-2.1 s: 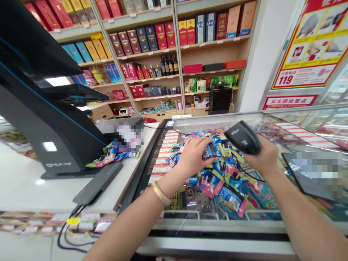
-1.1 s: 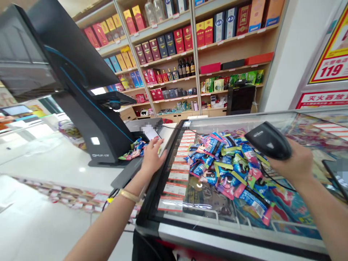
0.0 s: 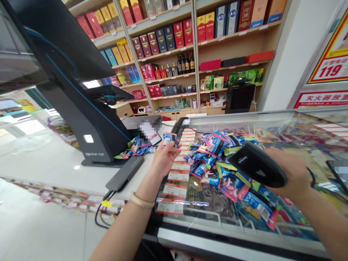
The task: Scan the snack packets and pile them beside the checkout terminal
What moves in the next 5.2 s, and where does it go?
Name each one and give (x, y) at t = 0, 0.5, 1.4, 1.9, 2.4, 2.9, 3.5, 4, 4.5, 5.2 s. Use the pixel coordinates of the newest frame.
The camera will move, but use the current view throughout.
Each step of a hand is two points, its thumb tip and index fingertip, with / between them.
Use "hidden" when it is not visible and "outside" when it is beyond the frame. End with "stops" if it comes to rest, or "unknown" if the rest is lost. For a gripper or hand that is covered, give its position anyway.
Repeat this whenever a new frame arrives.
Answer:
black handheld barcode scanner: (257, 165) (248, 171) (255, 161) (269, 143) (267, 146) (259, 154) (256, 158) (255, 158) (254, 160) (252, 163)
blue and pink snack packet: (170, 139) (194, 151) (192, 151) hidden hidden hidden hidden hidden hidden hidden
blue and pink snack packet: hidden hidden hidden hidden hidden hidden hidden (144, 144) (184, 143) (186, 145)
left hand: (174, 141)/(173, 139) (203, 158)/(192, 142) (198, 155)/(190, 139) (231, 197)/(232, 170) (175, 151)/(174, 140) (141, 153)/(138, 149) (143, 153)/(139, 149) (142, 149)/(140, 147) (181, 141)/(185, 142) (183, 146)/(187, 143)
right hand: (257, 166)/(254, 162) (251, 177)/(241, 166) (255, 167)/(249, 157) (266, 151)/(270, 148) (264, 153)/(270, 152) (259, 158)/(260, 156) (257, 164)/(256, 155) (256, 162)/(255, 157) (254, 164)/(252, 156) (250, 166)/(248, 158)

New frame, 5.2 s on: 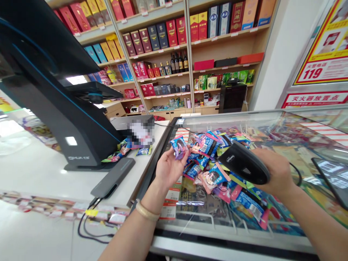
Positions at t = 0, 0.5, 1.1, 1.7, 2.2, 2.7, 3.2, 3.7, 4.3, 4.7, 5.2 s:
black handheld barcode scanner: (244, 163) (242, 167) (232, 176) (230, 176) (237, 166) (246, 157) (243, 155) (242, 157) (244, 158) (243, 164) (234, 179)
blue and pink snack packet: (179, 146) (181, 151) (185, 152) (191, 154) (193, 155) hidden hidden hidden hidden hidden hidden
blue and green snack packet: (144, 151) (144, 151) (144, 151) (144, 151) (144, 151) (144, 151) (147, 151) (150, 150) (152, 144) (171, 149) (180, 152)
left hand: (176, 148)/(180, 144) (187, 157)/(180, 146) (193, 156)/(185, 147) (190, 163)/(188, 145) (193, 165)/(193, 147) (181, 154)/(178, 142) (152, 153)/(147, 147) (153, 154)/(146, 148) (146, 140)/(152, 140) (179, 151)/(172, 139) (187, 160)/(186, 145)
right hand: (243, 167)/(240, 159) (243, 169)/(237, 163) (236, 178)/(229, 169) (236, 179)/(228, 172) (240, 171)/(234, 163) (251, 164)/(242, 155) (248, 162)/(242, 153) (248, 161)/(241, 154) (249, 163)/(241, 156) (245, 168)/(237, 159) (236, 181)/(229, 171)

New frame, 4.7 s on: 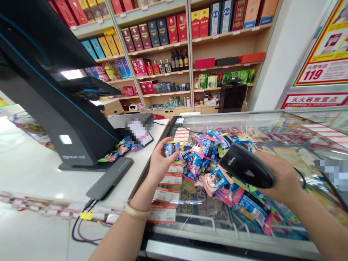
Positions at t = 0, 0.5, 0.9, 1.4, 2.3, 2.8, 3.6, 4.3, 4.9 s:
black handheld barcode scanner: (246, 167) (238, 182) (230, 187) (227, 186) (269, 144) (257, 149) (239, 164) (266, 137) (262, 141)
blue and green snack packet: (172, 149) (181, 153) (184, 155) (185, 155) (194, 148) (192, 141) (193, 146) hidden hidden
left hand: (179, 151)/(172, 139) (187, 161)/(186, 146) (186, 163)/(188, 145) (187, 162)/(187, 140) (193, 149)/(185, 134) (188, 137)/(189, 135) (193, 149)/(189, 134) (232, 163)/(241, 146) (164, 140)/(161, 132)
right hand: (249, 171)/(241, 161) (240, 184)/(232, 174) (237, 189)/(227, 179) (233, 190)/(223, 179) (261, 153)/(265, 150) (258, 158)/(255, 148) (236, 175)/(232, 161) (264, 147)/(268, 142) (260, 150)/(265, 146)

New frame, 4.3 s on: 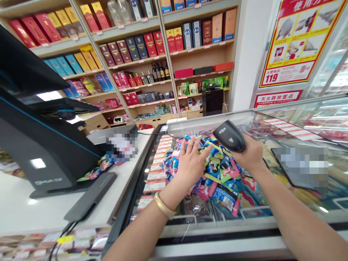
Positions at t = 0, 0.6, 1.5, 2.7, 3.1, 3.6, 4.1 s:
black handheld barcode scanner: (229, 136) (227, 140) (226, 145) (221, 148) (220, 150) (217, 158) (210, 172)
blue and pink snack packet: hidden hidden (117, 163) (130, 162) (141, 152) (169, 157) (169, 160)
blue and pink snack packet: hidden hidden hidden (126, 165) (131, 158) (130, 170) (130, 170)
left hand: (207, 162)/(212, 146) (145, 150)/(143, 143) (117, 170)/(116, 162) (135, 167)/(131, 164) (138, 151)/(143, 153) (174, 162)/(165, 148) (172, 166)/(166, 154)
right hand: (228, 145)/(231, 140) (227, 148)/(230, 143) (226, 152)/(226, 147) (223, 154)/(222, 149) (222, 156)/(220, 151) (218, 163)/(214, 156) (212, 173)/(207, 166)

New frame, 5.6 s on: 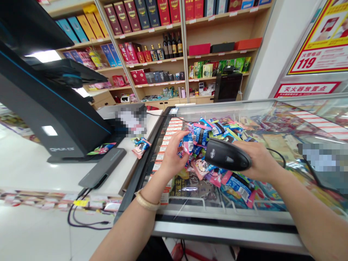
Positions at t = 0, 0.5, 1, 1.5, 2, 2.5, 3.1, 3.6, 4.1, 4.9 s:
black handheld barcode scanner: (228, 155) (259, 125) (254, 127) (255, 133) (258, 134) (243, 147) (227, 158) (230, 153) (246, 132) (249, 133)
blue and pink snack packet: (188, 144) (208, 128) (207, 124) hidden hidden hidden hidden hidden hidden hidden
blue and pink snack packet: (141, 148) (141, 148) (141, 148) (144, 144) (144, 130) (177, 132) (183, 138) (182, 133) hidden hidden
left hand: (187, 152)/(190, 134) (205, 136)/(207, 121) (206, 128)/(209, 116) (151, 148)/(143, 142) (154, 132)/(150, 126) (176, 128)/(183, 124) (182, 128)/(193, 126) (185, 133)/(189, 124) (204, 153)/(214, 141) (149, 140)/(140, 132)
right hand: (229, 162)/(226, 157) (253, 135)/(256, 130) (251, 135)/(255, 131) (247, 139)/(253, 131) (244, 141)/(259, 140) (240, 153)/(239, 144) (229, 163)/(224, 157) (233, 158)/(229, 150) (245, 140)/(246, 131) (245, 141)/(248, 132)

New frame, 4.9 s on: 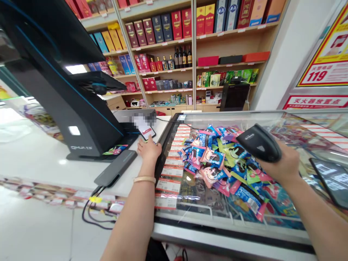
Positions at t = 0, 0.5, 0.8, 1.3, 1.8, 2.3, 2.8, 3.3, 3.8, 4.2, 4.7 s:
black handheld barcode scanner: (259, 144) (257, 146) (257, 152) (246, 153) (249, 149) (263, 137) (262, 142) (260, 146) (258, 145) (249, 151) (239, 160)
blue and green snack packet: hidden hidden (181, 130) (198, 136) (198, 136) hidden hidden hidden hidden hidden hidden
blue and pink snack packet: (116, 150) (116, 150) (116, 150) (116, 150) (116, 150) (116, 150) (116, 150) (121, 146) (169, 126) (196, 134) (204, 138)
left hand: (158, 144)/(151, 135) (158, 142)/(155, 138) (184, 136)/(175, 127) (201, 143)/(192, 131) (202, 143)/(198, 131) (224, 157)/(228, 138) (139, 144)/(137, 134) (119, 151)/(120, 148) (167, 128)/(166, 128) (199, 141)/(193, 129) (204, 146)/(201, 132)
right hand: (254, 151)/(257, 142) (254, 152)/(257, 149) (253, 159)/(252, 154) (243, 163)/(239, 150) (249, 158)/(246, 152) (259, 145)/(263, 143) (256, 148)/(264, 146) (248, 151)/(261, 150) (254, 151)/(258, 148) (252, 158)/(248, 150) (240, 165)/(237, 158)

